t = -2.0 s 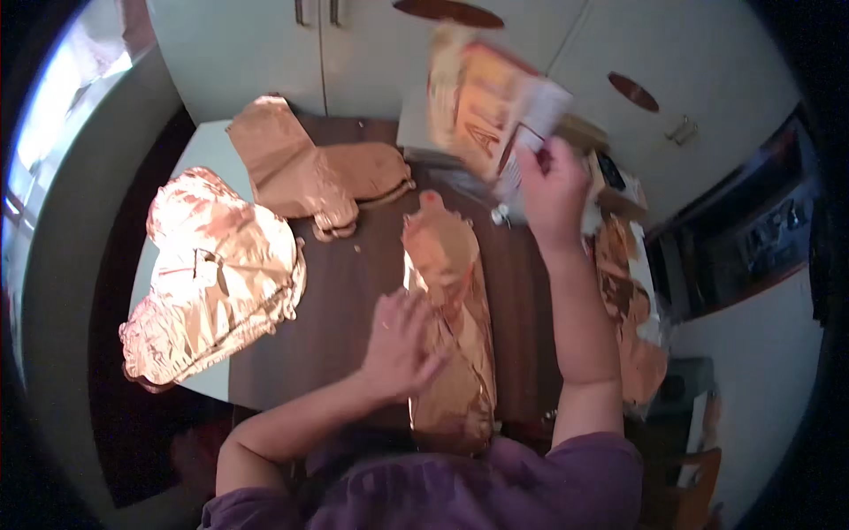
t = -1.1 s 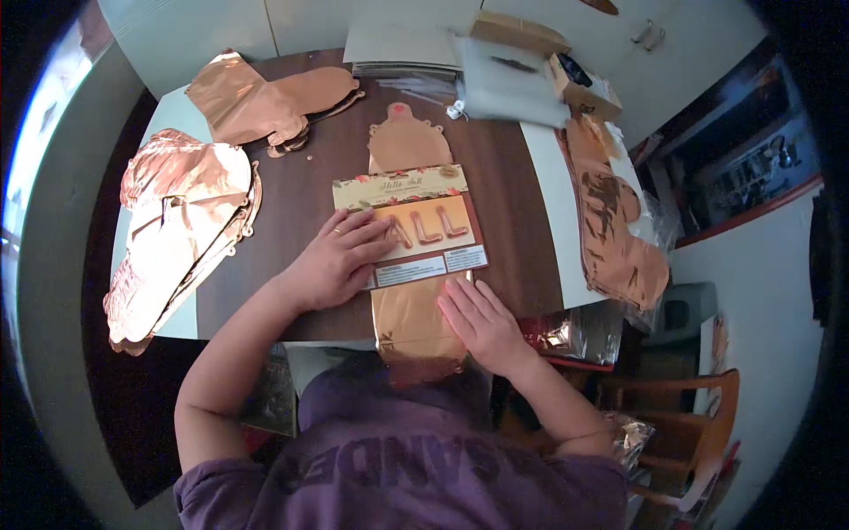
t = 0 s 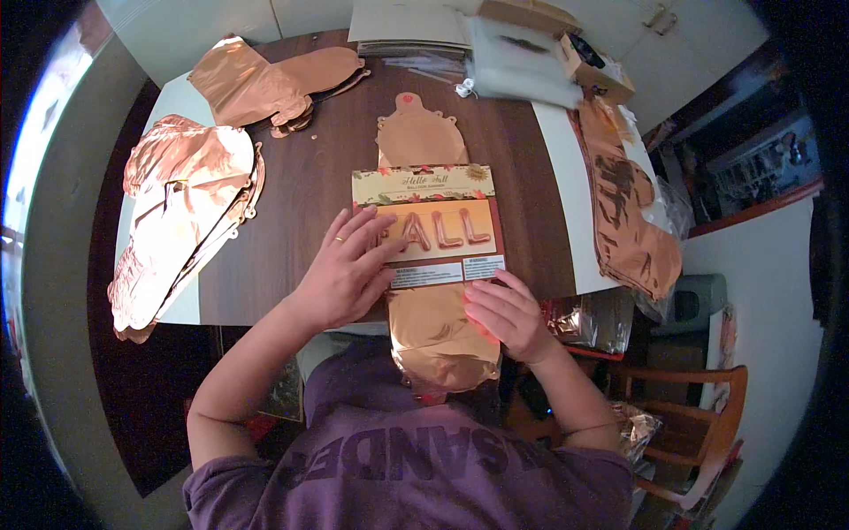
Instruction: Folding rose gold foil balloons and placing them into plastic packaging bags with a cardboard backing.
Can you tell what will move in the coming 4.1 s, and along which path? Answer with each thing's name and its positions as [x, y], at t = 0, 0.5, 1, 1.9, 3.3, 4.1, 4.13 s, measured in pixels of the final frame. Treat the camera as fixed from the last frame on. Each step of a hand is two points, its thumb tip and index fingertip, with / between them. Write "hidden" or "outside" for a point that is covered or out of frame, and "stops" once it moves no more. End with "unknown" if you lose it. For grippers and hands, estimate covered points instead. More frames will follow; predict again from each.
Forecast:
printed FALL cardboard backing card: [427, 225] [423, 219] [422, 216] [422, 216] [510, 122] [427, 260] [428, 259]
rose gold foil balloon set: [435, 291] [430, 222] [430, 212] [422, 209] [427, 215] [432, 178] [432, 178]
left hand: [384, 272]/[404, 239] [381, 276]/[411, 246] [433, 321]/[441, 256] [432, 329]/[436, 254] [433, 347]/[456, 279] [416, 297]/[428, 250] [415, 297]/[428, 252]
right hand: [478, 319]/[469, 305] [469, 256]/[486, 246] [479, 259]/[499, 214] [501, 237]/[507, 225] [584, 107]/[587, 103] [481, 214]/[495, 188] [479, 207]/[495, 182]

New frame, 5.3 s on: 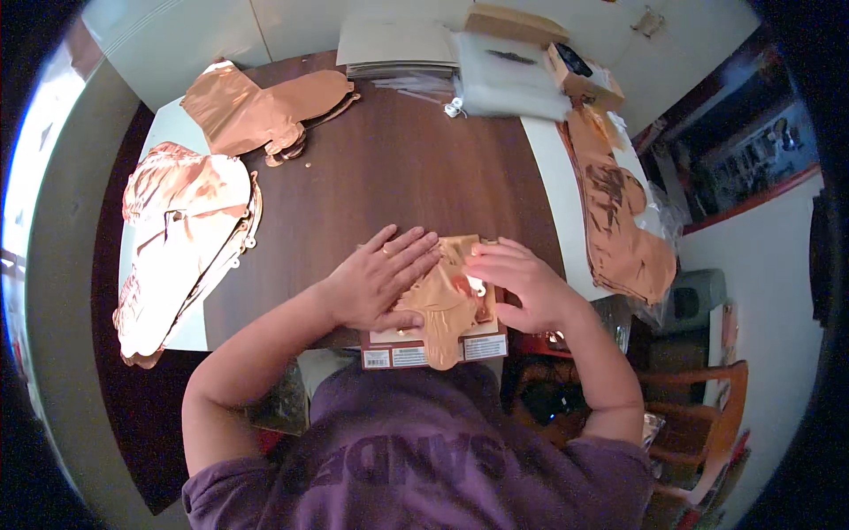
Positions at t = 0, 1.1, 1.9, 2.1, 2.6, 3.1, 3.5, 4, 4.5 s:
printed FALL cardboard backing card: [434, 318] [478, 282] [446, 290] [446, 290] [446, 290] [449, 299] stops
rose gold foil balloon set: [442, 286] [470, 267] [442, 275] [440, 274] [441, 277] [449, 288] stops
left hand: [423, 320]/[435, 248] [446, 316]/[434, 243] [426, 330]/[430, 275] [419, 366]/[442, 321] [410, 366]/[420, 326] [428, 307]/[422, 250] [424, 323]/[426, 266] [419, 354]/[424, 307] [419, 352]/[429, 309]
right hand: [486, 313]/[467, 274] [478, 305]/[481, 282] [443, 341]/[448, 285] [439, 346]/[445, 287] unknown

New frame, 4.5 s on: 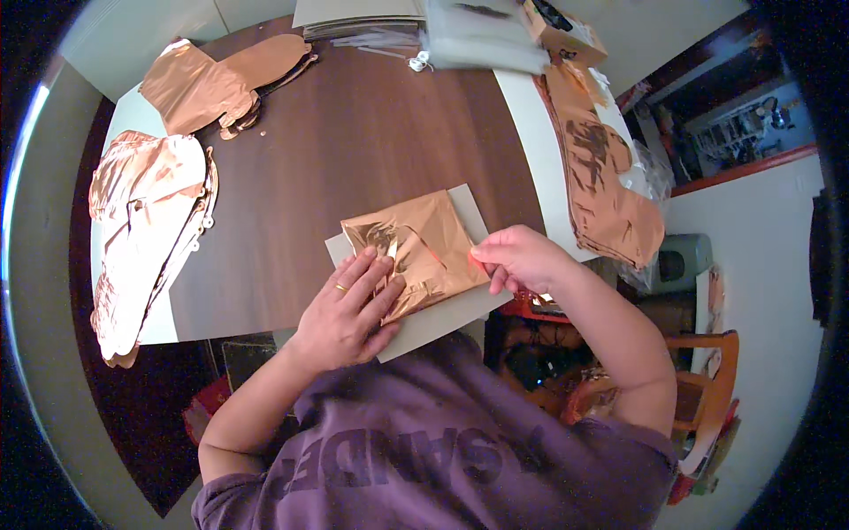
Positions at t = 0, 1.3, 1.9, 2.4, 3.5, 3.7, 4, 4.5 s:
left hand: [392, 324]/[399, 277] [412, 326]/[442, 290] [407, 324]/[426, 289] [357, 276]/[351, 252] [362, 274]/[326, 216] [365, 276]/[328, 206] [361, 274]/[324, 199] [362, 270]/[330, 194]
right hand: [472, 251]/[474, 267] [461, 246]/[468, 264] [464, 264]/[472, 272] [473, 254]/[478, 265] [471, 260]/[488, 263] [472, 263]/[490, 263] [461, 283]/[452, 249] [417, 347]/[404, 288]

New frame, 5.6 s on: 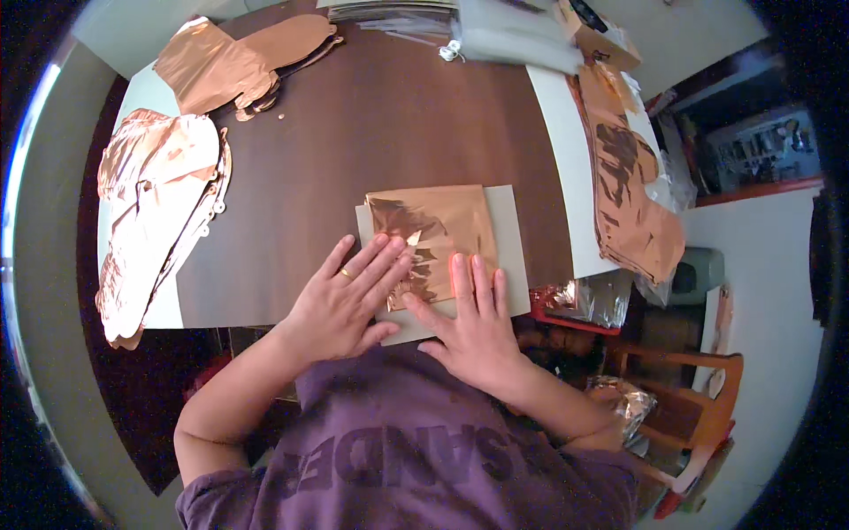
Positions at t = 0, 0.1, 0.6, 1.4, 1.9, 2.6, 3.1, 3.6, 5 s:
printed FALL cardboard backing card: [443, 264] [443, 264] [443, 264] [453, 273] [456, 265] [479, 270] [450, 284] [442, 281] [417, 270]
rose gold foil balloon set: [432, 246] [430, 245] [431, 244] [441, 258] [443, 258] [464, 270] [438, 277] [429, 277] [405, 252]
left hand: [398, 327]/[405, 255] [396, 326]/[402, 254] [401, 299]/[400, 243] [408, 302]/[403, 251] [403, 275]/[397, 227] [415, 221]/[425, 198] [402, 221]/[383, 219] [394, 228]/[394, 228] [416, 302]/[388, 227]
right hand: [422, 346]/[408, 293] [414, 346]/[408, 290] [397, 308]/[434, 249] [464, 304]/[460, 292] [457, 309]/[469, 301] [479, 328]/[494, 297] [456, 318]/[478, 281] [440, 324]/[458, 296] [384, 277]/[399, 212]

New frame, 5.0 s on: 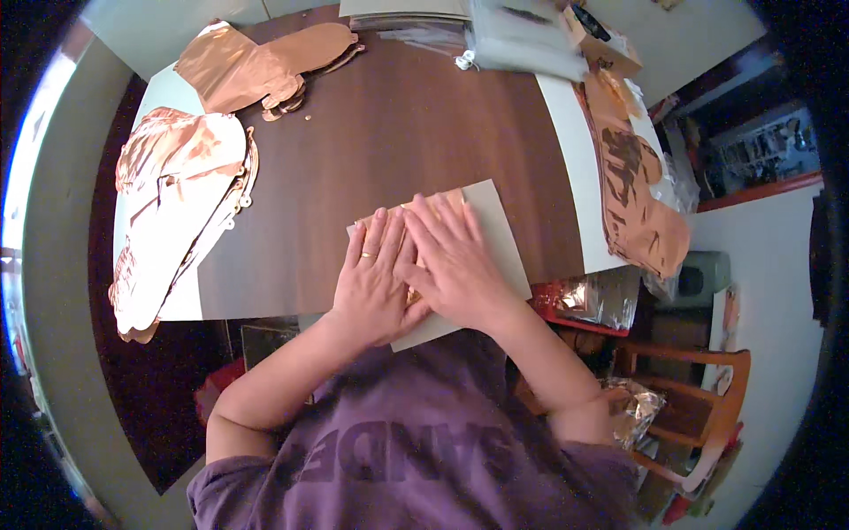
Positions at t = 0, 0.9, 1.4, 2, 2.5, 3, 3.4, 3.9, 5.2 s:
printed FALL cardboard backing card: [439, 264] [439, 264] [439, 264] [437, 266] [555, 255] [408, 227] [404, 230] [405, 247] [405, 247]
left hand: [435, 297]/[408, 226] [409, 296]/[388, 227] [389, 316]/[374, 237] [403, 326]/[402, 255] [380, 316]/[398, 243] [378, 307]/[388, 243] [384, 290]/[385, 238] [374, 282]/[395, 246] [382, 241]/[389, 217]
right hand: [405, 272]/[419, 211] [403, 276]/[405, 211] [410, 273]/[413, 206] [512, 296]/[513, 305] [617, 274]/[610, 256] [490, 255]/[503, 254] [436, 189]/[432, 159] [462, 112]/[469, 109] [441, 320]/[440, 253]

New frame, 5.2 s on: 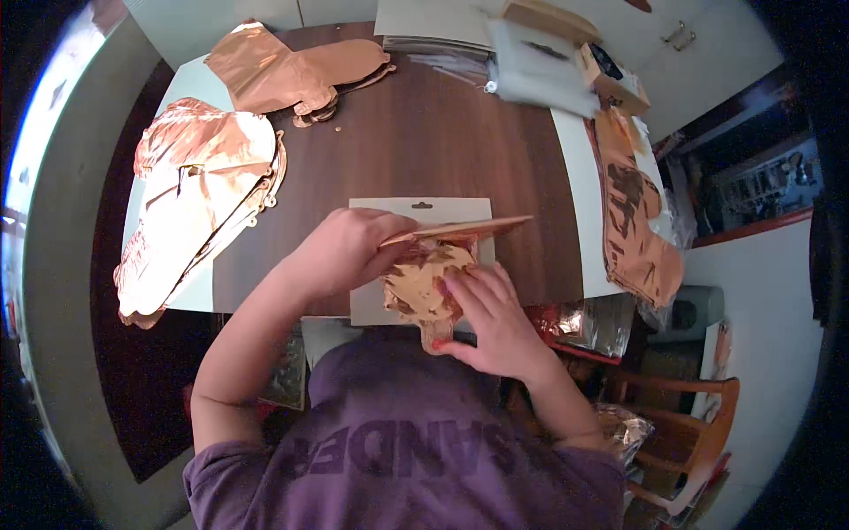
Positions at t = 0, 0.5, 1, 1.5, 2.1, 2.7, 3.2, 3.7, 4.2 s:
printed FALL cardboard backing card: [422, 261] [422, 261] [422, 261] [422, 261] [415, 271] [437, 294] [473, 284] [517, 271] [524, 278]
rose gold foil balloon set: [435, 258] [436, 254] [433, 266] [416, 262] [423, 276] [444, 302] [479, 290] [522, 279] [529, 284]
left hand: [403, 252]/[411, 231] [396, 251]/[412, 227] [397, 296]/[415, 255] [420, 314]/[410, 218] [409, 325]/[396, 231] [387, 237]/[383, 201] [467, 214]/[468, 206] [523, 68]/[517, 62] [521, 54]/[514, 53]
right hand: [449, 332]/[455, 268] [449, 257]/[458, 254] [512, 257]/[519, 223] [428, 259]/[454, 205] [467, 352]/[469, 356] [460, 336]/[448, 326] [499, 316]/[497, 308] [535, 305]/[532, 304] [540, 313]/[537, 308]

